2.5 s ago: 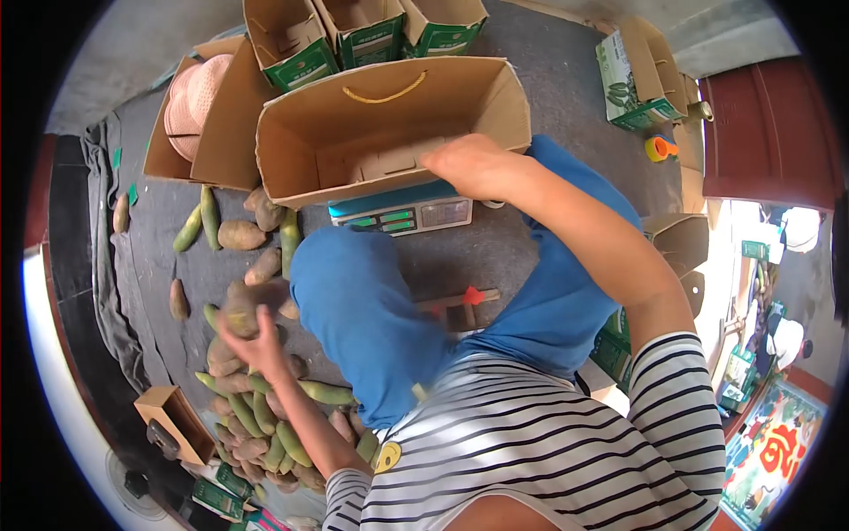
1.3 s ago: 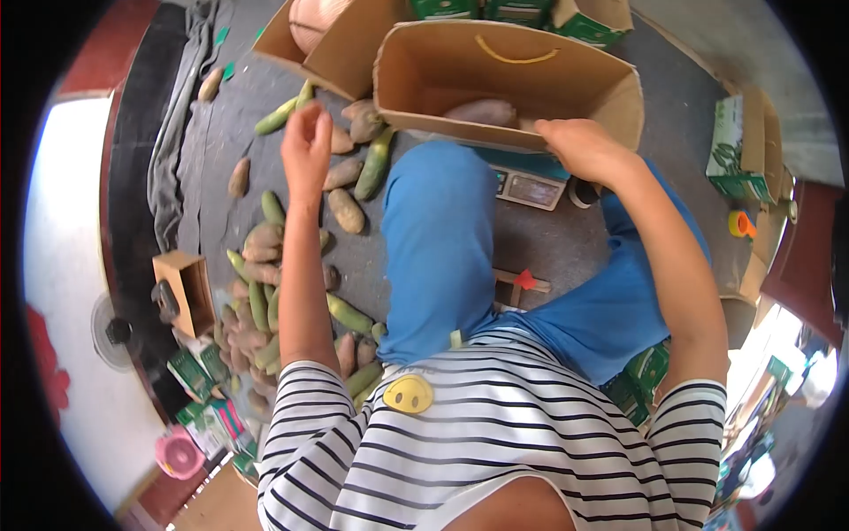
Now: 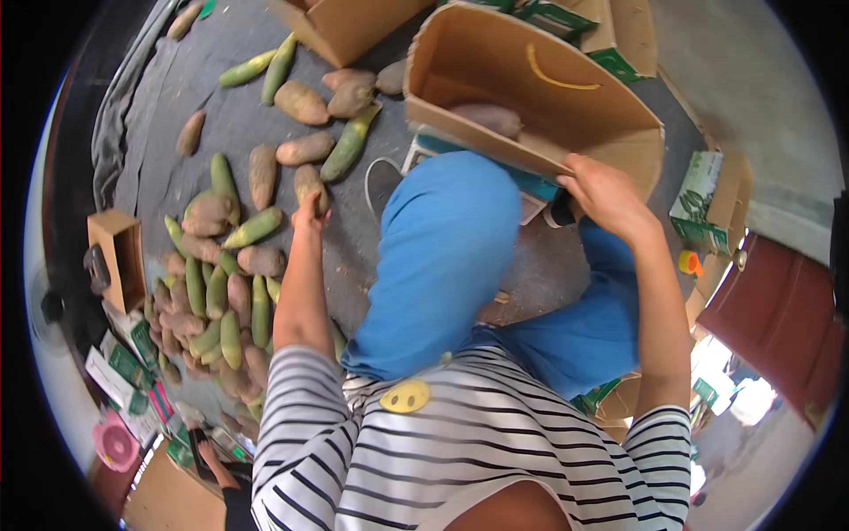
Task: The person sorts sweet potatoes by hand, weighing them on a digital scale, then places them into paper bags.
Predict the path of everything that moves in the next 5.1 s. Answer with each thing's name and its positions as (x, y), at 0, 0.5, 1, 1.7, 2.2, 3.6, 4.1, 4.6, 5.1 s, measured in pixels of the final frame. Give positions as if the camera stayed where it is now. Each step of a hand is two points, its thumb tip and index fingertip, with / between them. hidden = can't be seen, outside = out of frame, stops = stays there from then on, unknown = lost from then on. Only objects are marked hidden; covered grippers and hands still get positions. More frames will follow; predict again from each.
tan sweet potato: (309, 187) (437, 79) hidden hidden hidden hidden hidden hidden hidden
green tapered radish: (291, 303) (291, 303) (291, 303) (286, 296) (300, 290) (531, 110) stops
left hand: (318, 187)/(314, 196) (416, 140)/(364, 86) (449, 108)/(446, 82) (297, 307)/(283, 307) (310, 287)/(301, 303) (379, 152)/(376, 128) (364, 263)/(355, 252) (320, 317)/(308, 308) (309, 337)/(296, 326)
right hand: (566, 180)/(577, 176) (568, 182)/(573, 173) (564, 189)/(568, 181) (558, 188)/(565, 178) (557, 190)/(559, 178) (567, 180)/(570, 169) (549, 176)/(549, 162) stops

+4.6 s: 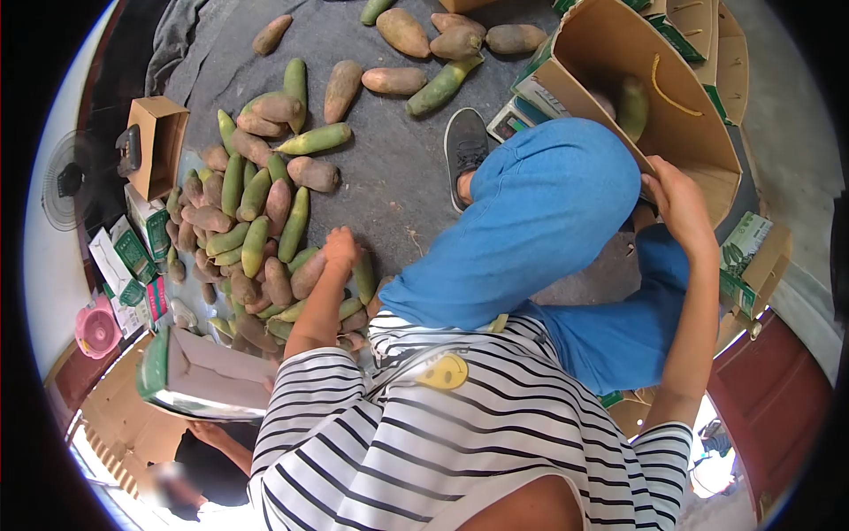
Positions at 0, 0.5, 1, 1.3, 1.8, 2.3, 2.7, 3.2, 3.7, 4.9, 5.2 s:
reddish sweet potato: (308, 275) (309, 271) (321, 239) (414, 64) (651, 90) (571, 67) stops
yellow-green radish: (314, 139) (314, 139) (314, 139) (314, 139) (314, 139) (314, 139) (314, 139) (307, 146) (323, 146) (633, 152) (633, 152)
left hand: (358, 246)/(349, 235) (336, 265)/(326, 250) (333, 230)/(330, 217) (399, 92)/(363, 48) (694, 83)/(719, 61) (419, 202)/(416, 187) (348, 169)/(345, 156) (352, 146)/(351, 142) (346, 150)/(346, 137) (395, 183)/(386, 166) (331, 186)/(313, 179)

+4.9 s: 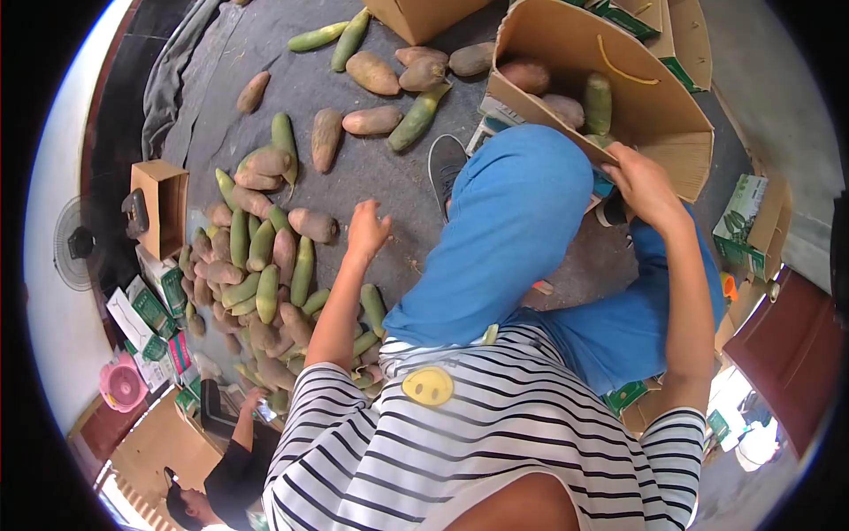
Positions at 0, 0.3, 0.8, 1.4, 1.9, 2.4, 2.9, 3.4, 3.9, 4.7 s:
plump brown sweet potato: (313, 224) (311, 221) (315, 214) (343, 204) (378, 153) (625, 125) stops
pinkish-brown sweet potato: hidden hidden hidden hidden (357, 273) (357, 273) (357, 273) (358, 269) (367, 162) (565, 97)
left hand: (385, 218)/(375, 203) (330, 228)/(313, 224) (321, 209)/(304, 220) (361, 211)/(335, 221) (404, 170)/(389, 155) (601, 75)/(587, 26) (350, 257)/(337, 248) (364, 265)/(353, 259) (387, 169)/(351, 151) (571, 179)/(564, 138)
right hand: (608, 167)/(612, 158) (606, 167)/(607, 155) (606, 165)/(604, 152) (603, 163)/(605, 152) (624, 178)/(630, 165) (638, 185)/(633, 178) (632, 175)/(639, 173) (624, 175)/(631, 167) (626, 176)/(633, 171) (655, 172)/(662, 161)

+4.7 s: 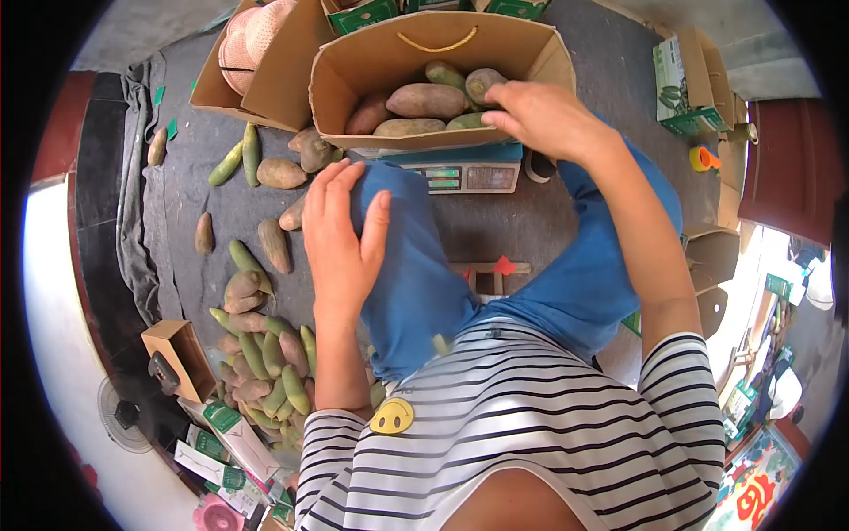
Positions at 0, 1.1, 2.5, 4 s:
left hand: (381, 195)/(358, 168) (432, 49)/(416, 35) (482, 142)/(468, 121) (467, 140)/(469, 130)
right hand: (492, 120)/(500, 104) (512, 129)/(519, 115) (496, 137)/(501, 124) (497, 138)/(501, 127)

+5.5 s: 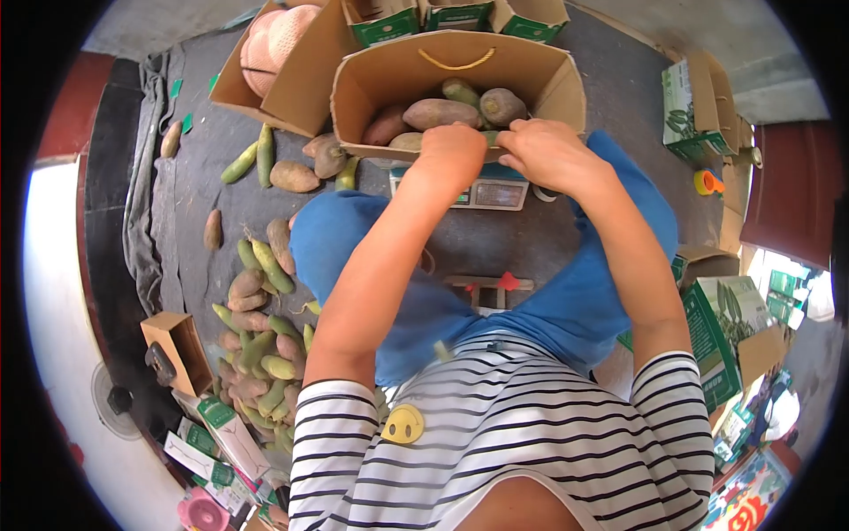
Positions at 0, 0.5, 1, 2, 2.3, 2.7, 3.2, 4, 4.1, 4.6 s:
green printed cardboard carton: (727, 339) (727, 339) (725, 319) (645, 140) (651, 113) (599, 28) stops
right hand: (507, 160)/(511, 148) (729, 153)/(738, 121) (768, 315)/(778, 319) (633, 197)/(640, 192) (650, 157)/(657, 154) (600, 52)/(606, 35) (632, 138)/(620, 123) (619, 181)/(614, 161) stops

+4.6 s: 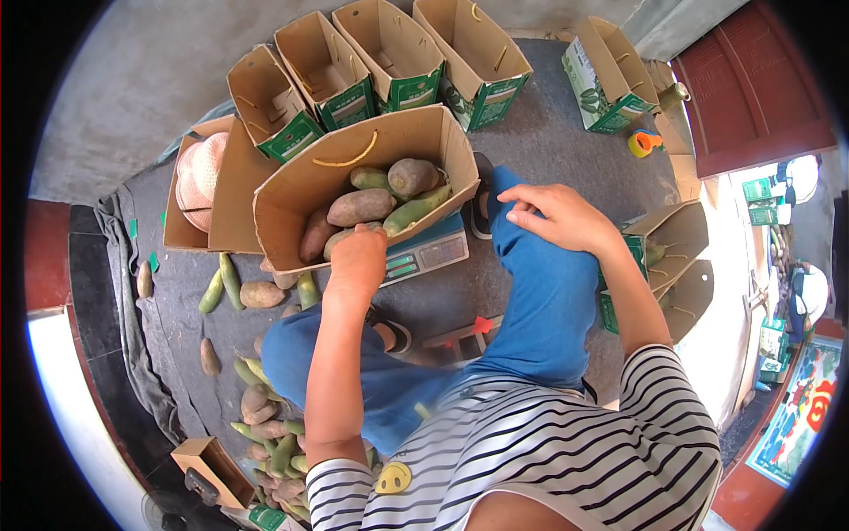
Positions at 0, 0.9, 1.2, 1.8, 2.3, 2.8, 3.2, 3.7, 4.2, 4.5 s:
right hand: (515, 217)/(507, 198) (515, 217)/(508, 199) (514, 217)/(508, 200) (513, 217)/(507, 199) (511, 217)/(507, 202) (507, 215)/(503, 201) (556, 185)/(548, 166) (636, 269)/(646, 259) (633, 276)/(639, 275) (640, 288)/(646, 287)

